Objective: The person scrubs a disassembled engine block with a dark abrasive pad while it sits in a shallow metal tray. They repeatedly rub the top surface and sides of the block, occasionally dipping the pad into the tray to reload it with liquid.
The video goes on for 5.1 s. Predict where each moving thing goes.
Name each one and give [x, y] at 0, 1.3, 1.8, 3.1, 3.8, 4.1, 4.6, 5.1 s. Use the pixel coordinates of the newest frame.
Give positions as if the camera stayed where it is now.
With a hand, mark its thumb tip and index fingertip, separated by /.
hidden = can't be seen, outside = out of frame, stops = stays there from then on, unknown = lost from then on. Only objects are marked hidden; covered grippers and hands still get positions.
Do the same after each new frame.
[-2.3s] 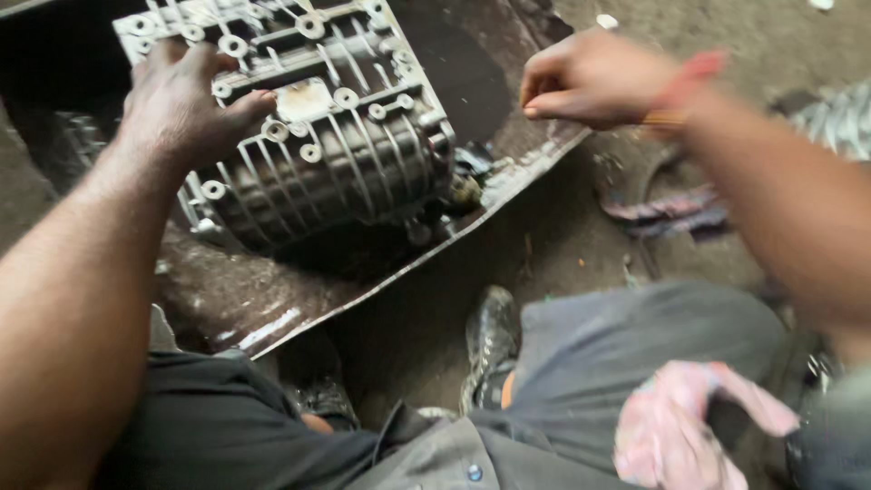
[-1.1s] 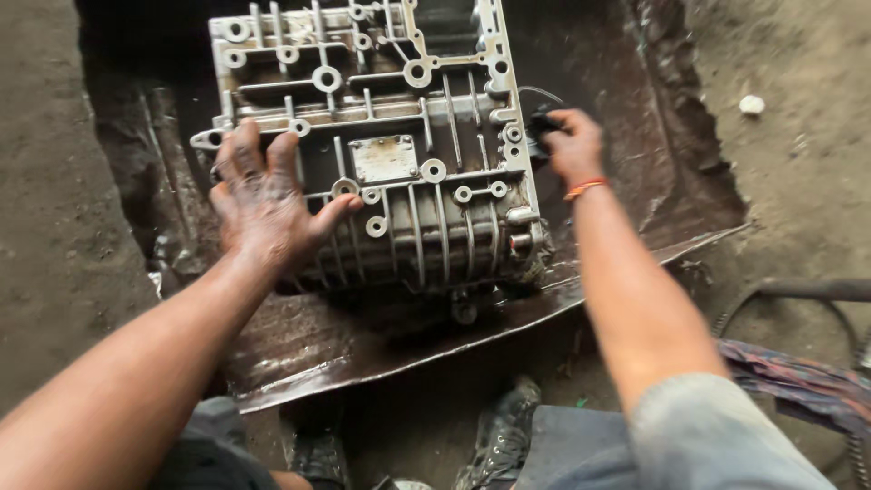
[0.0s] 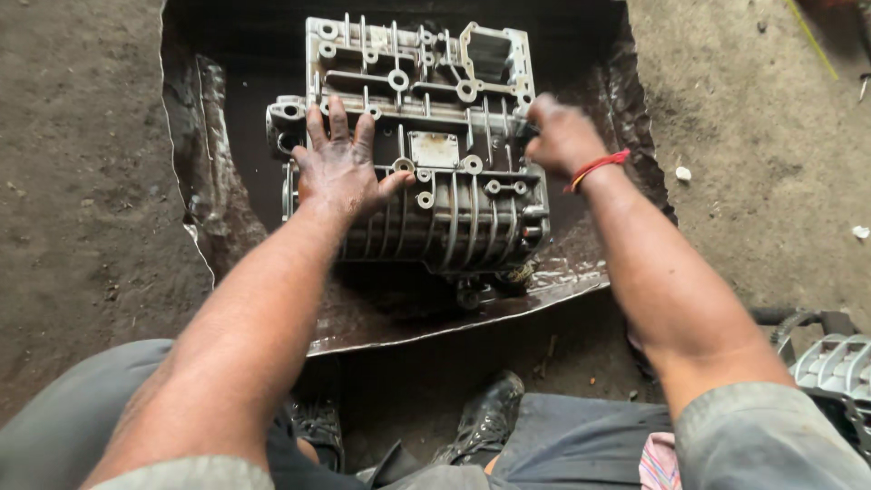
dark abrasive pad: [524, 131] [504, 155] [506, 133] [492, 145] [498, 150] [492, 140] [495, 168] [496, 132]
left hand: [410, 178]/[366, 112] [410, 177]/[366, 110] [412, 174]/[361, 113] [415, 165]/[372, 128] [419, 164]/[379, 121] [415, 168]/[379, 127] stops
right hand: [526, 144]/[529, 116] [508, 153]/[507, 138] [508, 139]/[502, 128] [506, 143]/[490, 141] [515, 150]/[494, 146] [510, 136]/[495, 133] [519, 153]/[496, 150] [510, 123]/[496, 117]

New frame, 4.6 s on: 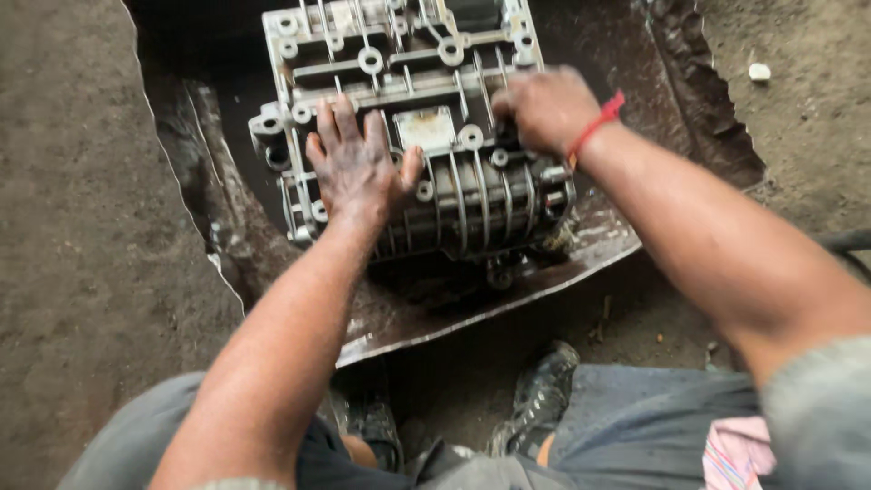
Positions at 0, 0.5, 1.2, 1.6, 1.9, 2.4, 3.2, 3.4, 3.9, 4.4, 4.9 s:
dark abrasive pad: [505, 128] [496, 88] [473, 92] [476, 98] [470, 99] [477, 126] [472, 91] [467, 81] [477, 120] [466, 87] [467, 75]
right hand: [527, 105]/[502, 108] [509, 75]/[492, 72] [492, 90]/[476, 84] [494, 100]/[481, 92] [487, 83]/[472, 77] [498, 110]/[483, 108] [492, 83]/[474, 79] [487, 84]/[466, 76] [496, 104]/[477, 102] [486, 82]/[474, 73] [488, 81]/[473, 69]

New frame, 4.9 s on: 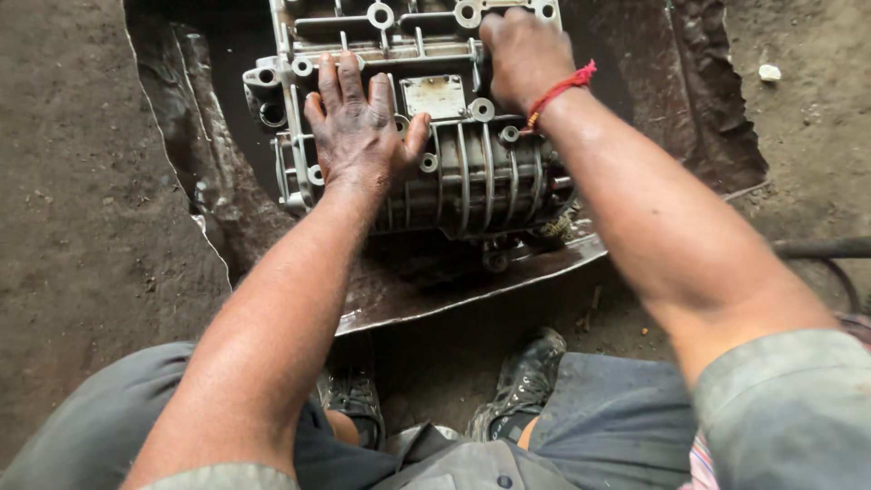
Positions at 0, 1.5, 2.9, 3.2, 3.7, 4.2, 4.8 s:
dark abrasive pad: [486, 57] hidden [495, 28] [527, 59] [544, 57] [531, 66] [536, 102]
right hand: [507, 66]/[493, 51] [505, 100]/[490, 96] [504, 26]/[496, 11] [529, 64]/[535, 48] [554, 58]/[550, 49] [543, 68]/[539, 62] [547, 93]/[538, 84]

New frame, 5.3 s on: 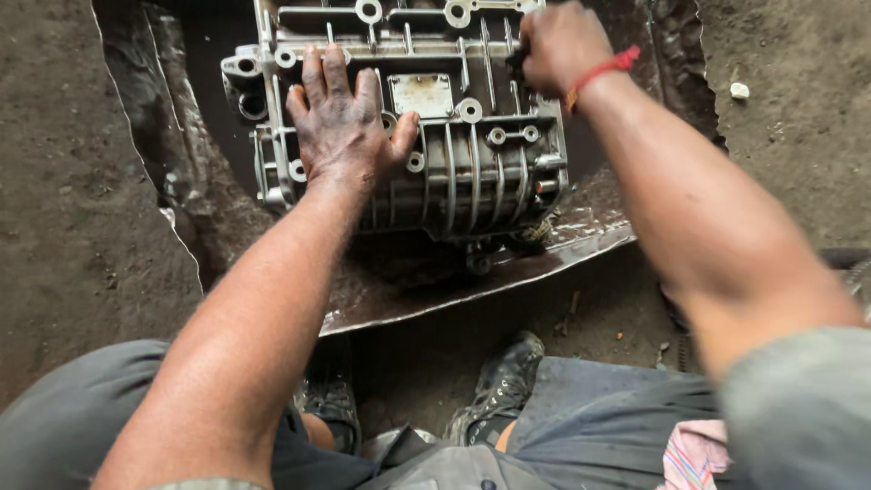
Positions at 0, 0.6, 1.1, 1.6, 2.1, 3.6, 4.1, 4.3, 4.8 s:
dark abrasive pad: [517, 59] [520, 92] [518, 59] [516, 35] [554, 99] [538, 115] [585, 102] [561, 111] [524, 130]
left hand: [409, 115]/[361, 79] [409, 115]/[359, 74] [408, 117]/[359, 78] [406, 110]/[356, 71] [404, 109]/[354, 74] [399, 111]/[349, 64] unknown
right hand: [532, 64]/[524, 55] [536, 83]/[533, 71] [528, 63]/[527, 51] [529, 34]/[520, 26] [552, 104]/[548, 91] [541, 120]/[537, 106] [568, 118]/[578, 105] [554, 123]/[561, 112] [525, 135]/[534, 123]

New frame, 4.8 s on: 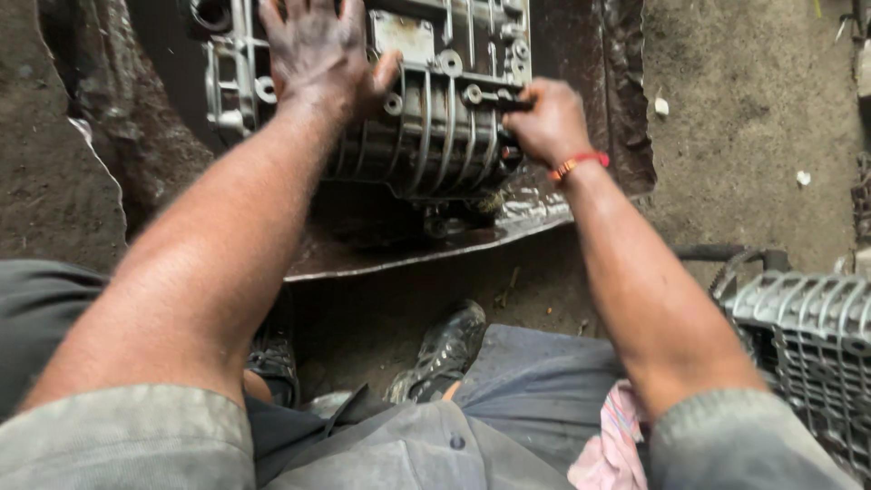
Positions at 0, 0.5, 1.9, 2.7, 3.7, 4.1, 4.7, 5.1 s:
dark abrasive pad: [513, 105] [525, 96] [505, 98] outside [482, 57] [476, 64] outside outside
left hand: [395, 52]/outside [395, 53]/[348, 1] [400, 55]/[356, 3] stops
right hand: [514, 110]/[524, 100] [524, 105]/[529, 98] [525, 87]/[517, 84] [480, 1]/[504, 5] [497, 52]/[496, 42] [486, 50]/[492, 38] [473, 6]/outside [467, 25]/[483, 10]

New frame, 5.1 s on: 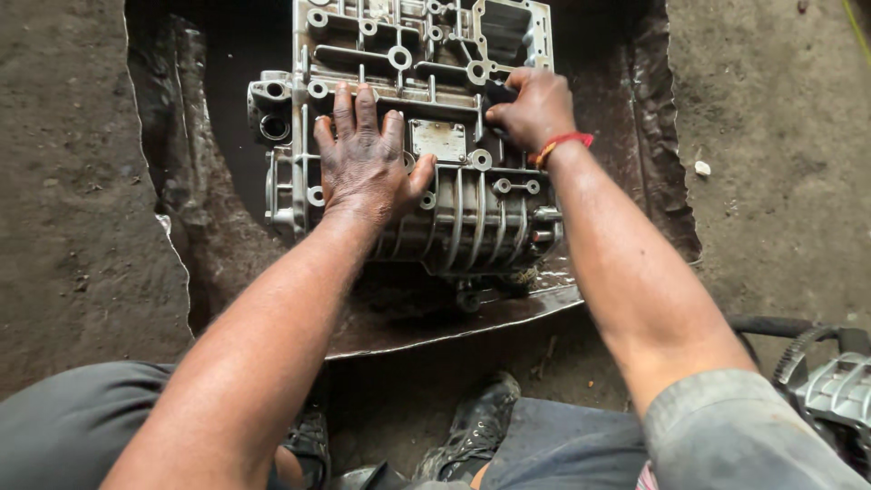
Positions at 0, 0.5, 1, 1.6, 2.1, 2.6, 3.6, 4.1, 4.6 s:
dark abrasive pad: [498, 94] [497, 133] [502, 90] [492, 140] [490, 112] [492, 137] [465, 114] [464, 113] [426, 98]
left hand: [428, 158]/[389, 114] [427, 158]/[388, 115] [425, 158]/[389, 111] [425, 156]/[387, 114] [425, 154]/[386, 109] [426, 152]/[385, 110] [424, 153]/[384, 110] [418, 158]/[376, 115] [432, 179]/[397, 106]
right hand: [486, 118]/[501, 104] [490, 138]/[498, 119] [494, 110]/[505, 95] [495, 142]/[503, 122] [503, 126]/[498, 109] [506, 135]/[494, 125] [476, 116]/[474, 109] [470, 118]/[472, 105] [438, 112]/[443, 104]

